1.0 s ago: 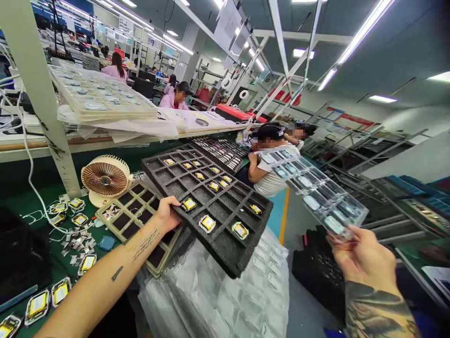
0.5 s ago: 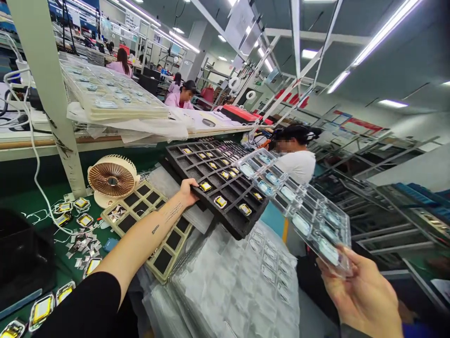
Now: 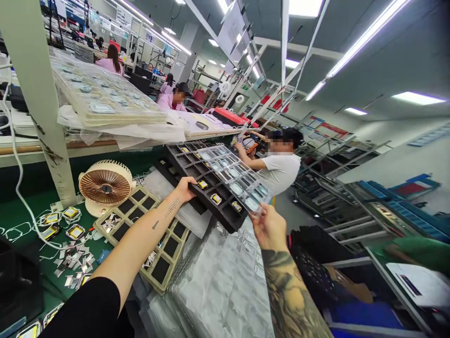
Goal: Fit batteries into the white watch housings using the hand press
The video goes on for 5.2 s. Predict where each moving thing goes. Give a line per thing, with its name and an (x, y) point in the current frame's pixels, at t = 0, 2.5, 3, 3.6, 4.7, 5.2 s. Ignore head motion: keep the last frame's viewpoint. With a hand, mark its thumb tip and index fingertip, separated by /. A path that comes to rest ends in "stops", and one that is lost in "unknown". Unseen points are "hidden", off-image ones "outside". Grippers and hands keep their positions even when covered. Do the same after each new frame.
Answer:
black foam compartment tray: (204, 186) (174, 183) stops
clear plastic tray of watch screens: (236, 177) (210, 176) stops
left hand: (195, 172)/(200, 175) outside outside outside unknown
right hand: (258, 200)/(261, 205) outside unknown

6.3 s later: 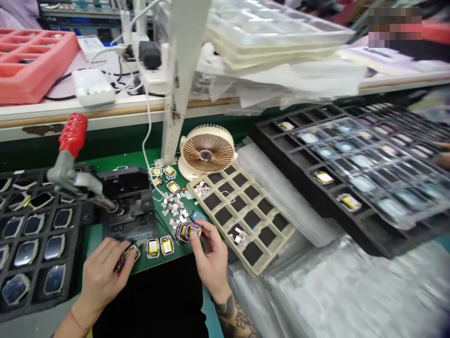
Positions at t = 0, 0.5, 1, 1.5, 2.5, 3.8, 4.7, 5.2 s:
white watch housing with battery: (74, 177) (74, 177) (74, 177) (74, 177) (74, 177) (73, 177) (25, 201) (85, 242)
white watch housing with battery: (129, 254) (125, 206) (122, 173) (104, 184) stops
white watch housing with battery: (183, 232) (120, 260) (90, 264) (92, 238) stops
white watch housing with battery: (193, 230) (128, 266) (99, 267) (115, 256) (157, 235) hidden hidden hidden
left hand: (132, 248)/(135, 245) (94, 199)/(97, 202) (119, 173)/(120, 171) (80, 257)/(91, 245) (112, 256)/(100, 235) (65, 186)/(72, 181) (24, 208)/(26, 192) (86, 243)/(90, 224)
right hand: (194, 234)/(195, 223) (130, 268)/(126, 256) (93, 263)/(89, 256) (114, 258)/(106, 245) (142, 233)/(148, 209) (158, 222)/(160, 210) (177, 236)/(172, 227) (167, 224)/(161, 213)

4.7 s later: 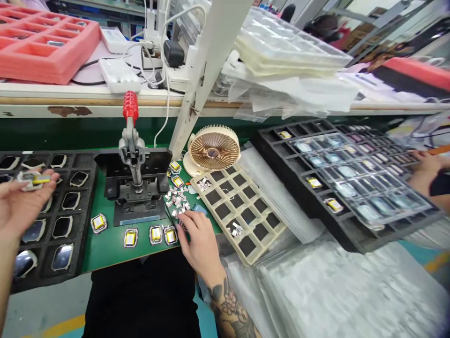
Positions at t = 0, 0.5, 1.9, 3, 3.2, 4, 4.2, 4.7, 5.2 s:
black tweezers: hidden (169, 212) (161, 224) (180, 254) (171, 240) (172, 233) (183, 227) (308, 220) (178, 221)
white watch housing with battery: (34, 179) (90, 224) (136, 230) (134, 227) (133, 228) (134, 229) (141, 228) (147, 225) (129, 232)
left hand: (34, 185)/(37, 170) (98, 222)/(100, 207) (129, 223)/(141, 212) (136, 224)/(143, 219) (133, 226)/(139, 216) (136, 227)/(140, 214) (142, 227)/(147, 214) (148, 222)/(149, 212) (130, 230)/(135, 229)
right hand: (181, 224)/(176, 216) (170, 214)/(165, 203) (148, 256)/(149, 230) (168, 248)/(161, 232) (160, 237)/(153, 229) (161, 233)/(159, 229) (170, 227)/(169, 221) (298, 207)/(287, 205) (177, 225)/(168, 214)

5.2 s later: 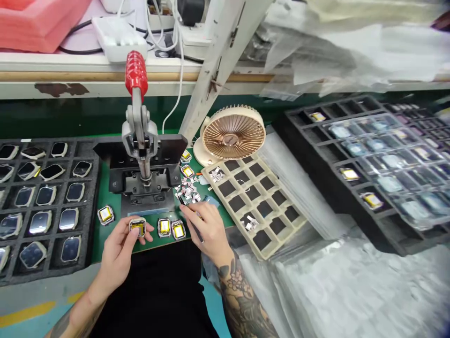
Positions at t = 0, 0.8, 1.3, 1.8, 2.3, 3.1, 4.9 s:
white watch housing with battery: (138, 227) (146, 222) (151, 219) (142, 218) (155, 226) (146, 232) (195, 261)
right hand: (189, 219)/(179, 208) (256, 223)/(251, 220) (247, 219)/(247, 222) (255, 217)/(251, 216) (167, 225)/(164, 227) (149, 239)/(144, 225) outside

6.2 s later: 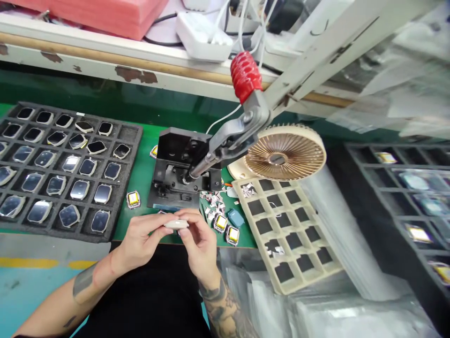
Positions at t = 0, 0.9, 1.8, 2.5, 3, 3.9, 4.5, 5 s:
hand press lever with red grip: (246, 77) (246, 77) (224, 181) (209, 202) stops
black tweezers: (208, 223) (208, 223) (208, 223) (208, 223) (228, 230) (236, 254) (210, 229) (235, 242)
white watch housing with battery: (176, 224) (174, 195) hidden hidden hidden hidden hidden hidden
white watch housing with battery: (121, 150) (121, 150) (121, 150) (117, 137) (161, 216) (172, 221) (178, 223) (187, 224)
left hand: (169, 228)/(181, 220) (174, 201)/(176, 195) (148, 203)/(142, 213) (117, 149)/(114, 139) (159, 207)/(165, 201) (182, 220)/(179, 214) (188, 226)/(187, 210) (188, 216)/(191, 208)

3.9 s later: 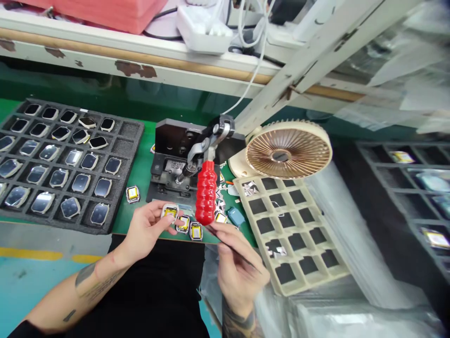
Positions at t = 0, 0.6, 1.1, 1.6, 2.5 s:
black tweezers: (232, 249) (208, 224) (233, 238) (387, 283) (212, 225)
white watch housing with battery: (169, 214) (176, 216) (183, 217) (178, 219) (189, 248)
left hand: (179, 213)/(178, 209) (185, 220)/(185, 205) (185, 209)/(190, 203) (188, 220)/(185, 208) (196, 248)/(198, 245)
right hand: (219, 241)/(217, 237) (207, 226)/(200, 222) (229, 238)/(225, 233) (377, 266)/(373, 256) (270, 256)/(266, 244)

